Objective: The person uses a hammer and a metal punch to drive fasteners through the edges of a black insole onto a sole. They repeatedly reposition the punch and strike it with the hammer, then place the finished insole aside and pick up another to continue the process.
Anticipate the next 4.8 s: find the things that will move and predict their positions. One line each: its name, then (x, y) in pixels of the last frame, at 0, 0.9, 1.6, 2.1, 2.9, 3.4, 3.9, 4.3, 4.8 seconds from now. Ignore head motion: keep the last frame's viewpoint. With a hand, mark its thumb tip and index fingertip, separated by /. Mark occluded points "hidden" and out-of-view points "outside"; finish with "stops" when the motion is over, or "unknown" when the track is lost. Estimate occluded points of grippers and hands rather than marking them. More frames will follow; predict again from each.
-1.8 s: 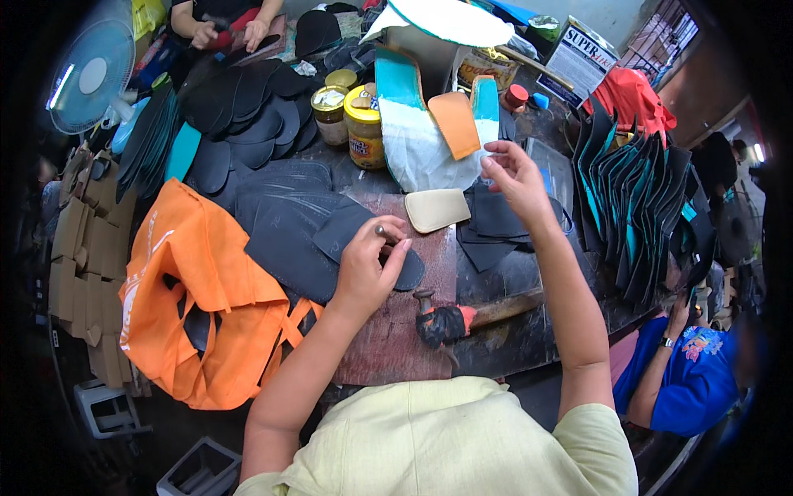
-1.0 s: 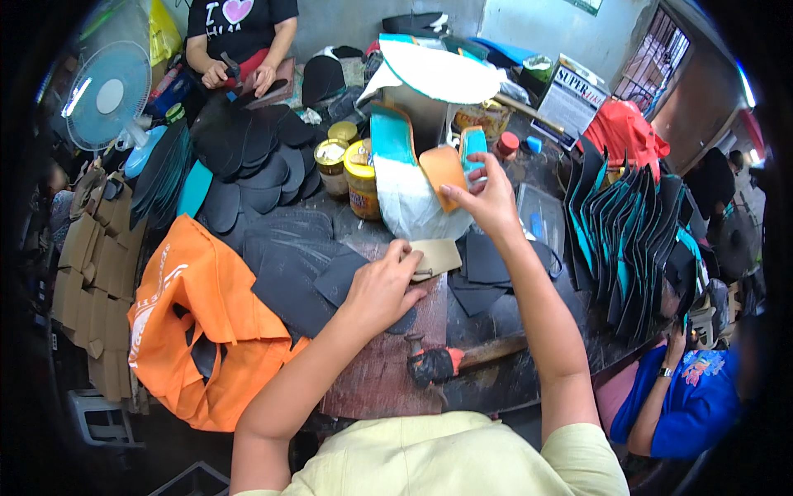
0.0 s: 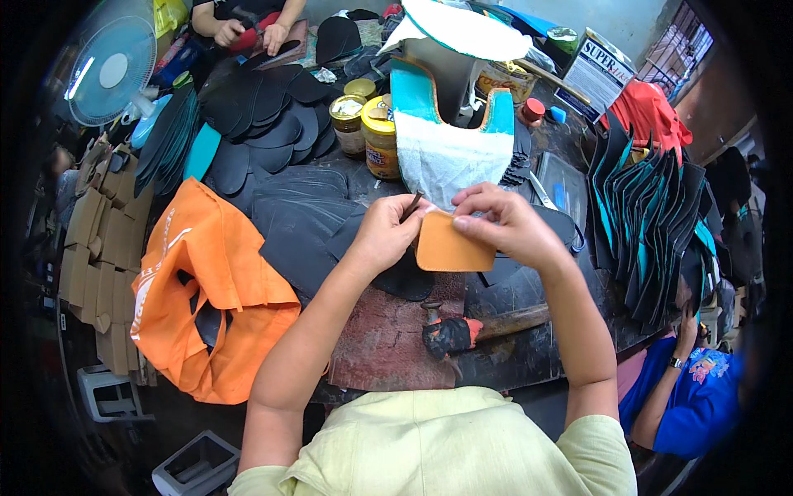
hammer with taped head: (475, 330) (475, 330) (475, 330) (475, 330) (475, 330) (475, 330) (475, 330) (485, 329) (497, 296)
metal punch: (411, 207) (369, 254) (367, 253) (358, 251) (298, 230) (296, 229) (293, 225) (390, 287) (403, 238)
orange heel pad: (455, 244) (423, 261) (423, 259) (416, 252) (443, 13) (446, 12) hidden hidden hidden
orange heel pad with beige side: (436, 213) (426, 242) (426, 242) (418, 234) (444, 18) (450, 18) hidden hidden hidden
white and teal shoe upper: (452, 151) (451, 155) outside (444, 23) (444, 23) (444, 23) (444, 23) hidden hidden
left hand: (429, 205)/(431, 216) (398, 251)/(390, 239) (397, 252)/(390, 240) (384, 244)/(377, 233) (306, 227)/(326, 227) (303, 223)/(321, 223) (306, 218)/(315, 220) (397, 292)/(400, 289) (417, 253)/(413, 247)
right hand: (459, 219)/(459, 218) (493, 174)/(509, 163) (592, 21)/(583, 21) (519, 35)/(543, 20) (454, 8)/outside (503, 17)/(529, 23) (489, 260)/(482, 204) (488, 348)/(487, 313) (492, 317)/(493, 291)

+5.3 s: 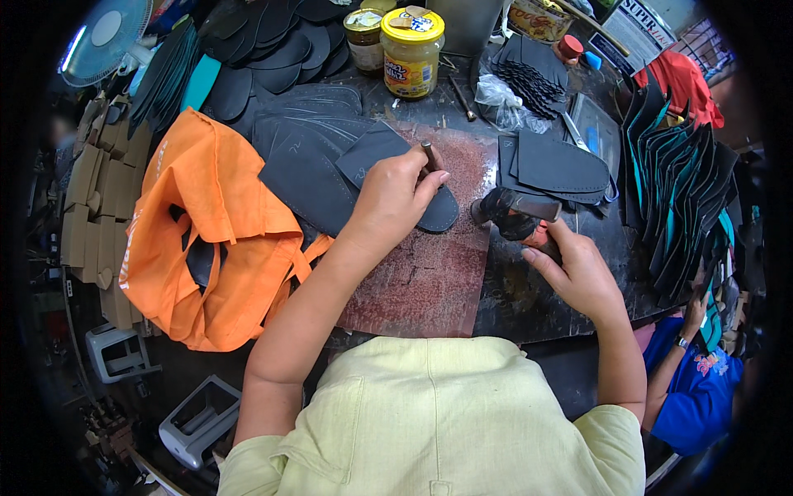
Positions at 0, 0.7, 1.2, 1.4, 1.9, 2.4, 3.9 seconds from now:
hammer with taped head: (530, 231) (516, 191) (598, 197) (548, 189) (620, 209) (570, 205) (545, 218)
metal punch: (432, 157) (437, 171) (441, 165) (451, 175) (444, 170) (442, 168) (446, 186)
left hand: (438, 174)/(431, 169) (450, 188)/(443, 176) (449, 183)/(435, 175) (455, 187)/(444, 179) (453, 187)/(439, 179) (453, 189)/(436, 185) (457, 208)/(441, 198)
right hand: (529, 254)/(535, 224) (516, 227)/(529, 184) (557, 242)/(580, 172) (532, 230)/(552, 184) (553, 242)/(579, 185) (548, 248)/(565, 197) (539, 259)/(550, 208)

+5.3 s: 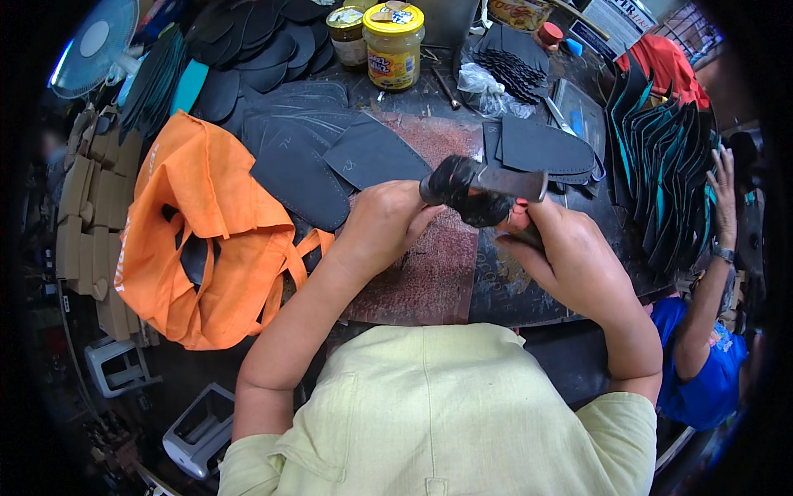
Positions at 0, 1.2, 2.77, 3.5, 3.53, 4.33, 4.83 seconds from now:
hammer with taped head: (508, 212) (519, 211) (528, 227) (515, 225) (516, 226) (668, 217) (568, 180)
metal punch: hidden (427, 178) (407, 134) (427, 157) (424, 157) (442, 163) (437, 160)
black insole piece: (380, 161) (380, 161) (437, 146) (411, 236) (412, 237) (411, 247) (411, 247)
left hand: (439, 207)/(425, 196) (437, 201)/(426, 192) (415, 144)/(403, 141) (439, 169)/(430, 166) (438, 170)/(430, 166) (447, 178)/(437, 171) (443, 180)/(431, 172)
right hand: (512, 250)/(525, 219) (518, 249)/(526, 208) (525, 251)/(535, 218) (511, 247)/(521, 219) (513, 248)/(523, 220) (583, 246)/(603, 159) (549, 222)/(563, 169)

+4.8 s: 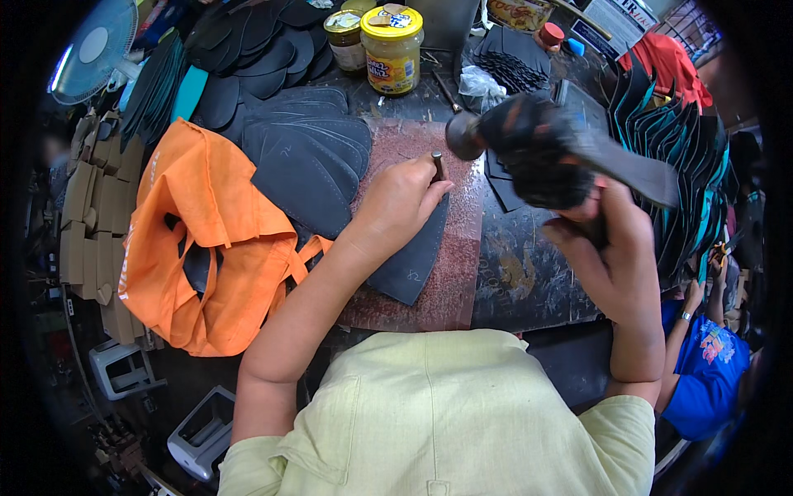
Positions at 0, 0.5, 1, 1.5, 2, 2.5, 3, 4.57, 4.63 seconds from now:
hammer with taped head: (570, 188) (545, 197) (527, 207) (519, 213) (522, 218) (512, 252) (515, 222) (585, 196) (547, 189)
metal punch: (439, 166) (438, 171) (438, 177) (438, 183) (438, 189) (403, 147) (413, 156) (426, 173) (429, 176)
black insole piece: (414, 250) (414, 250) (414, 250) (414, 250) (414, 250) (407, 225) stops
left hand: (445, 186)/(432, 178) (445, 192)/(433, 184) (447, 199)/(439, 182) (446, 205)/(436, 193) (443, 206)/(434, 197) (416, 171)/(404, 166) (423, 173)/(415, 171) (432, 190)/(423, 178) (436, 191)/(428, 179)
right hand: (550, 230)/(565, 176) (538, 241)/(551, 190) (533, 247)/(543, 209) (528, 250)/(535, 220) (526, 254)/(535, 220) (510, 278)/(519, 245) (516, 249)/(525, 215) (515, 233)/(537, 165) (506, 232)/(529, 162)

